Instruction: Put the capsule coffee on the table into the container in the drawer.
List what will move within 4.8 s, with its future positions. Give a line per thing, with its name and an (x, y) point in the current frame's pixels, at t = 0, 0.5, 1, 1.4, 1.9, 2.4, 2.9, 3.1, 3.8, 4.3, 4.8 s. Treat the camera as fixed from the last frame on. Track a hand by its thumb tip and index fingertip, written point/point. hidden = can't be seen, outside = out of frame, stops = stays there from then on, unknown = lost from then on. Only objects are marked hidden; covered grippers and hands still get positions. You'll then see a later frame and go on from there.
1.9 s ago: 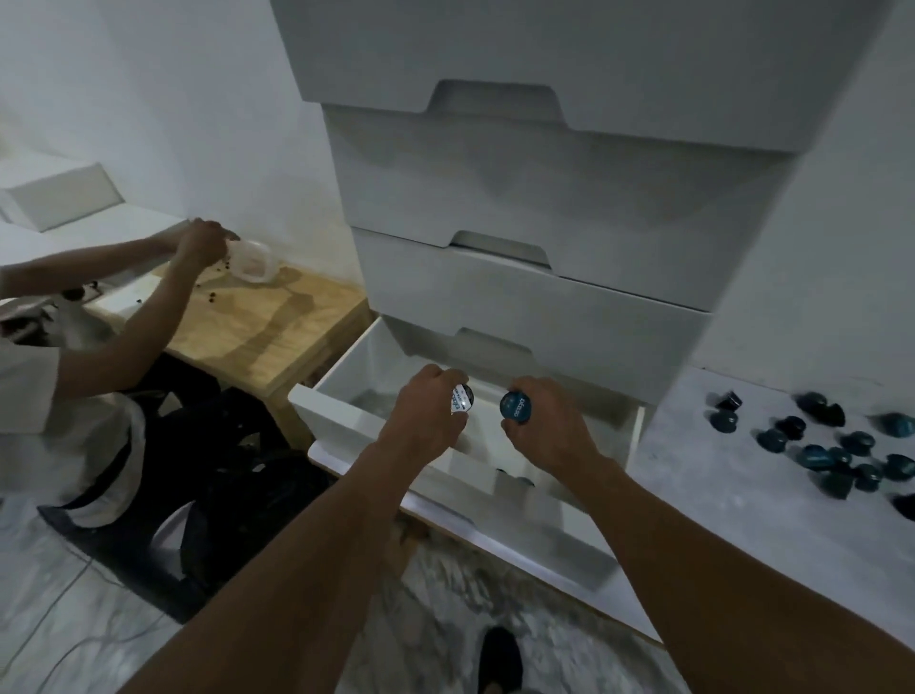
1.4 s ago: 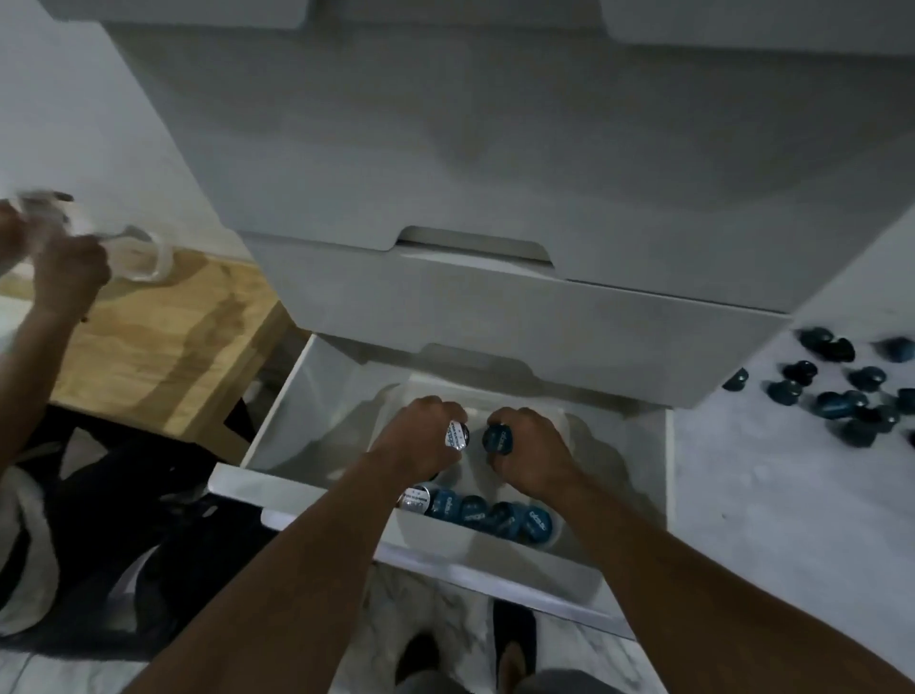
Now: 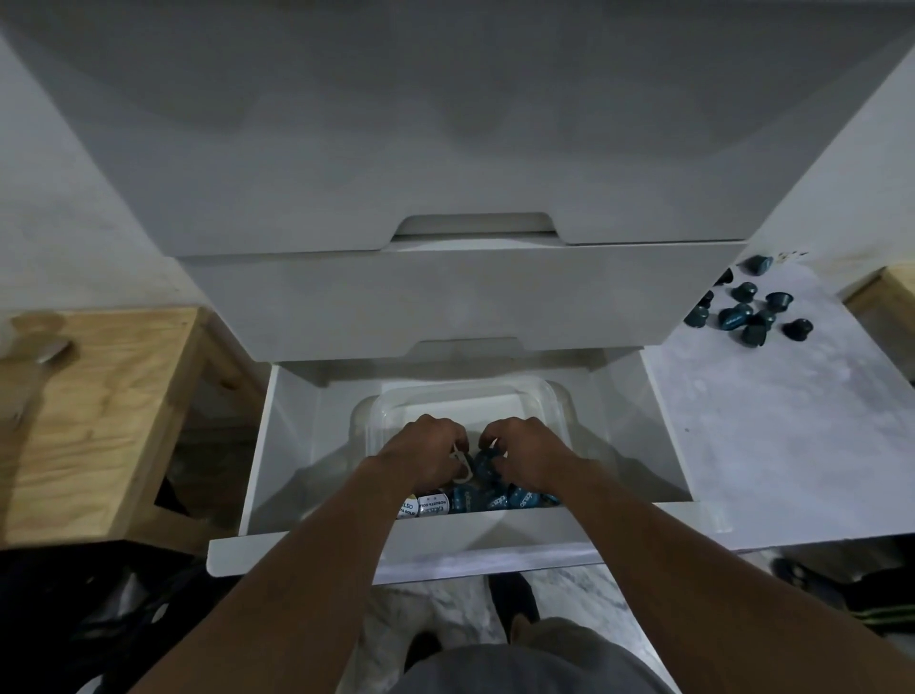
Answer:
white-lidded coffee capsule: (659, 316) (659, 316) (659, 316) (659, 316) hidden hidden hidden (670, 314) (825, 368) (841, 507) (598, 585)
teal coffee capsule: (696, 316) (696, 316) (696, 316) (696, 316) (696, 316) (696, 316) (690, 318) (694, 315) (862, 367) (898, 466) (690, 522)
left hand: (459, 463)/(465, 446) (477, 416)/(477, 398) (723, 400)/(726, 373) outside (799, 338)/(786, 320) (691, 298)/(685, 291) (666, 315)/(663, 313) (667, 310)/(661, 296) (838, 367)/(807, 355) (846, 520)/(811, 494) (605, 587)/(574, 548)
right hand: (497, 458)/(483, 444) (526, 403)/(526, 385) (774, 412)/(780, 391) outside (864, 354)/(850, 335) (742, 300)/(726, 286) (704, 312)/(693, 310) (706, 312)/(700, 308) (870, 372)/(870, 360) (911, 488)/(876, 438) (685, 543)/(665, 494)

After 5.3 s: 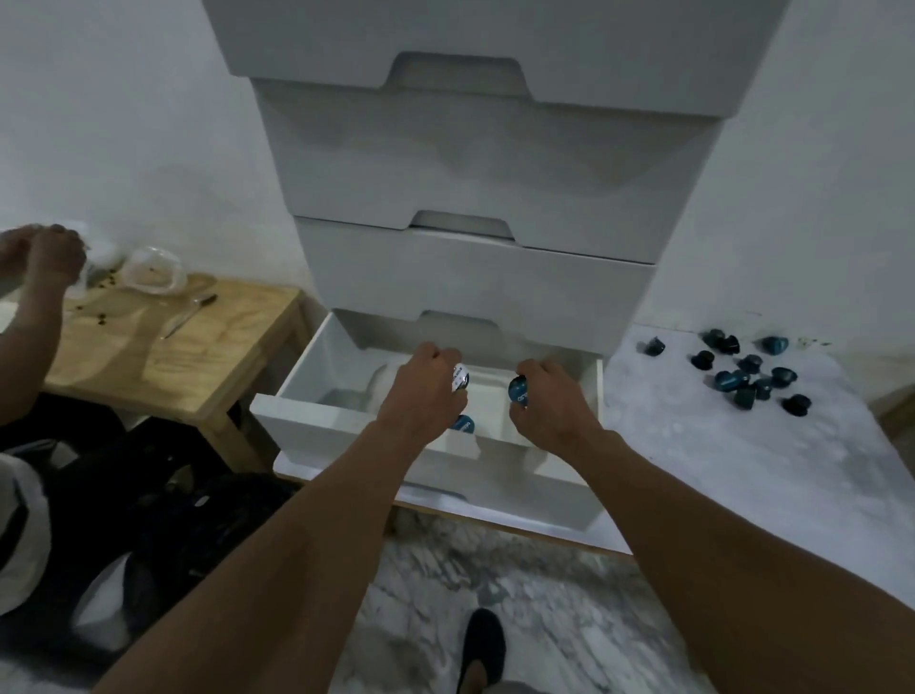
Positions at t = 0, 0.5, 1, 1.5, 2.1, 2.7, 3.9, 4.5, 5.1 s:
white-lidded coffee capsule: (459, 378) (477, 381) (484, 401) (486, 415) (486, 423) stops
teal coffee capsule: (518, 389) (505, 397) (506, 405) (506, 414) (506, 424) (506, 432) stops
left hand: (461, 384)/(457, 361) (480, 389)/(478, 373) (482, 409)/(487, 395) (478, 413)/(486, 408) (476, 419)/(489, 417) (483, 403)/(485, 391) (734, 407)/(731, 383) (738, 353)/(733, 341) (656, 355)/(655, 344)
right hand: (519, 403)/(520, 378) (506, 403)/(506, 389) (507, 409)/(504, 393) (504, 421)/(504, 404) (512, 418)/(505, 417) (512, 406)/(506, 395) (806, 425)/(812, 411) (806, 345)/(798, 336) (710, 346)/(700, 346)

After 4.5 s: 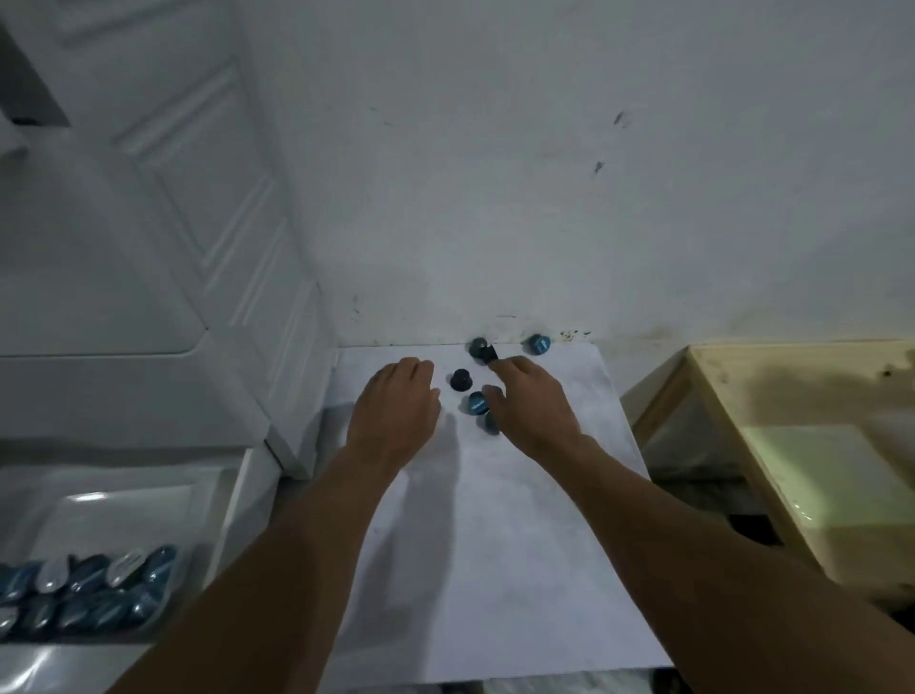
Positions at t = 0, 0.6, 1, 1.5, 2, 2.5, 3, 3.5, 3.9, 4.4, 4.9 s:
dark teal coffee capsule: (408, 372) (415, 367) (413, 369) (431, 370) (408, 499) outside outside outside outside outside outside
dark teal coffee capsule: (460, 379) (455, 374) (450, 375) (476, 374) (487, 480) (191, 665) outside outside outside outside (23, 521)
left hand: (427, 399)/(422, 384) (408, 385)/(410, 370) (414, 376)/(410, 366) (442, 379)/(432, 358) (412, 496)/(409, 459) outside/(72, 671) outside outside outside outside/(12, 491) (23, 533)/(44, 504)
right hand: (491, 379)/(493, 363) (457, 366)/(454, 364) (454, 369)/(453, 373) (478, 377)/(474, 367) (478, 475)/(490, 458) (176, 659)/(219, 594) outside outside (14, 524)/(30, 496) (20, 530)/(49, 492) (66, 530)/(86, 498)

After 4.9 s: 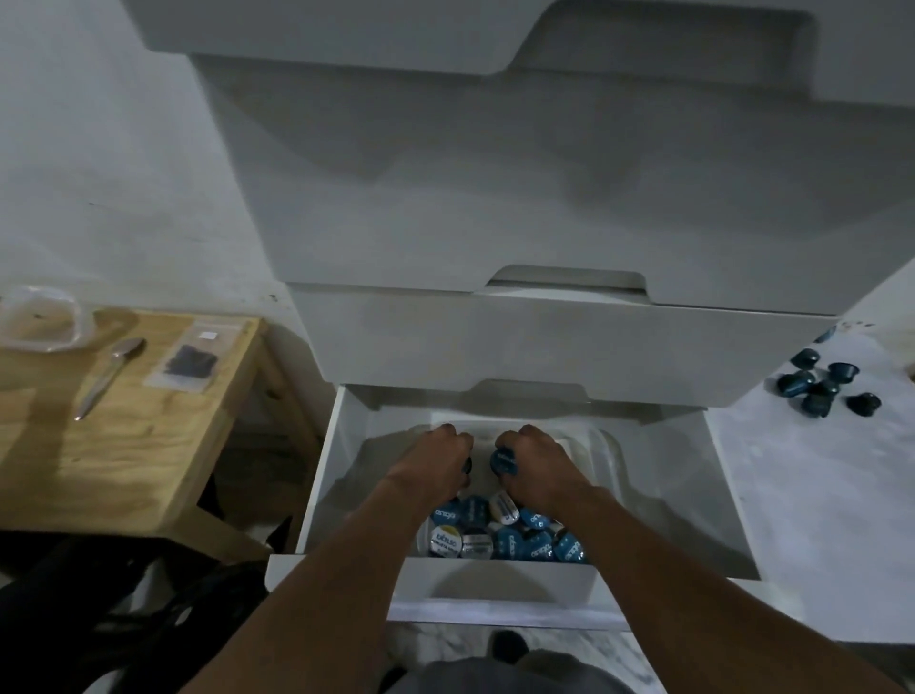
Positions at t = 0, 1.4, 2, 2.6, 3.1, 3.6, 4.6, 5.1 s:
dark teal coffee capsule: (466, 464) (449, 480) (494, 510) (556, 553) hidden hidden hidden hidden
dark teal coffee capsule: (503, 462) (473, 475) (520, 506) (584, 547) hidden hidden hidden hidden
teal coffee capsule: (793, 384) (793, 384) (793, 384) (793, 384) (793, 384) (798, 388) (779, 384) (836, 416)
white-lidded coffee capsule: (816, 405) (816, 405) (816, 405) (816, 405) (816, 405) (819, 403) (842, 404) (900, 395)
left hand: (465, 473)/(461, 448) (445, 466)/(450, 450) (621, 458)/(619, 434) outside outside/(908, 402) (811, 392)/(817, 374) (802, 386)/(789, 359) (865, 424)/(838, 397)
right hand: (503, 474)/(498, 445) (483, 479)/(470, 449) (667, 464)/(675, 450) outside outside (845, 408)/(832, 388) (848, 405)/(834, 381) outside/(906, 385)

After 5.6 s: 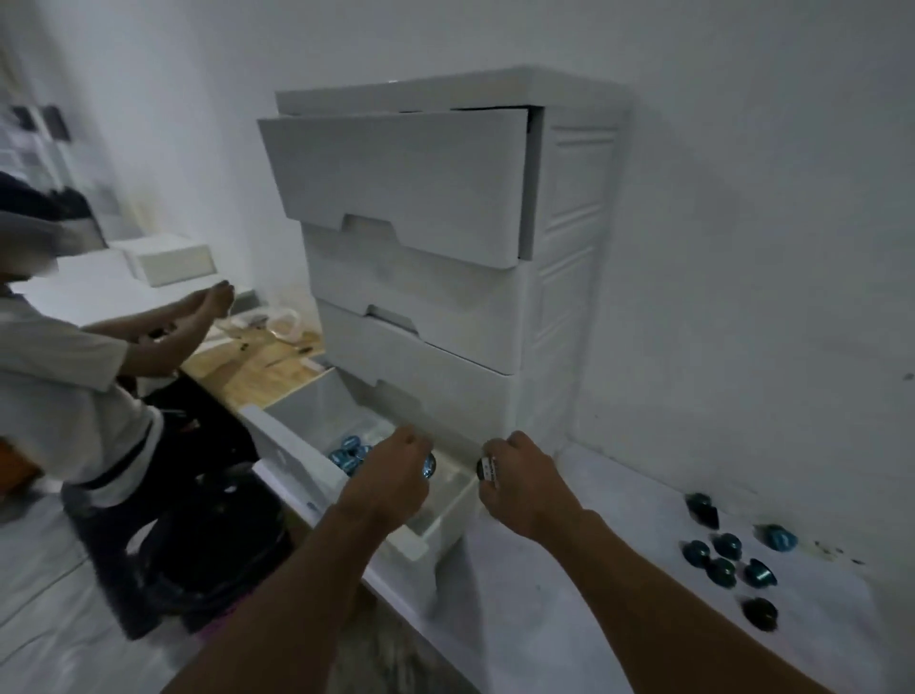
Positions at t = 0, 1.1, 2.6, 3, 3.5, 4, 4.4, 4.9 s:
teal coffee capsule: (427, 465) (372, 425) (379, 456) stops
white-lidded coffee capsule: (486, 469) (397, 446) (389, 460) (388, 471) stops
left hand: (424, 470)/(429, 441) (372, 424)/(389, 410) (376, 455)/(389, 452) (387, 436)/(401, 434) (456, 475)/(469, 469) (583, 537)/(587, 521) (625, 524)/(630, 509) (687, 523)/(696, 525)
right hand: (480, 475)/(486, 457) (396, 453)/(402, 447) (389, 460)/(397, 454) (404, 447)/(416, 441) (491, 478)/(506, 479) (689, 608)/(718, 598) (725, 565)/(733, 554) (727, 556)/(729, 544)

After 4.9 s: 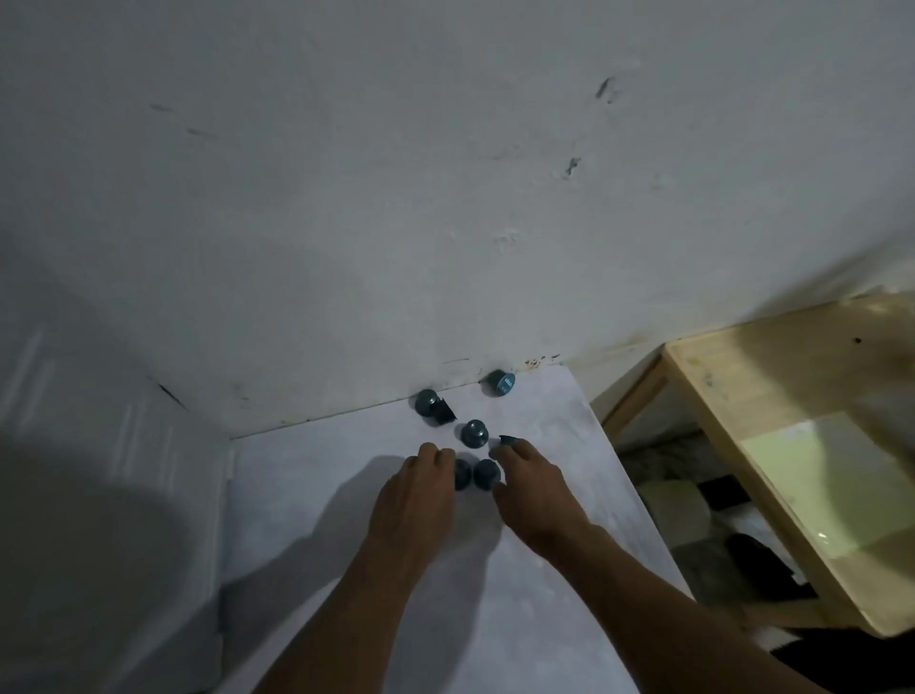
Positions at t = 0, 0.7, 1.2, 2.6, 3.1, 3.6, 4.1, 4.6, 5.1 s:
white-lidded coffee capsule: (462, 474) (438, 470) (412, 597) outside outside outside outside outside outside
white-lidded coffee capsule: (486, 474) (477, 465) (505, 555) outside outside outside outside outside outside
left hand: (443, 469)/(450, 458) (439, 471)/(445, 440) (425, 594)/(398, 596) outside outside outside outside outside outside
right hand: (495, 473)/(486, 449) (479, 472)/(466, 441) (507, 564)/(519, 554) outside outside outside outside outside outside

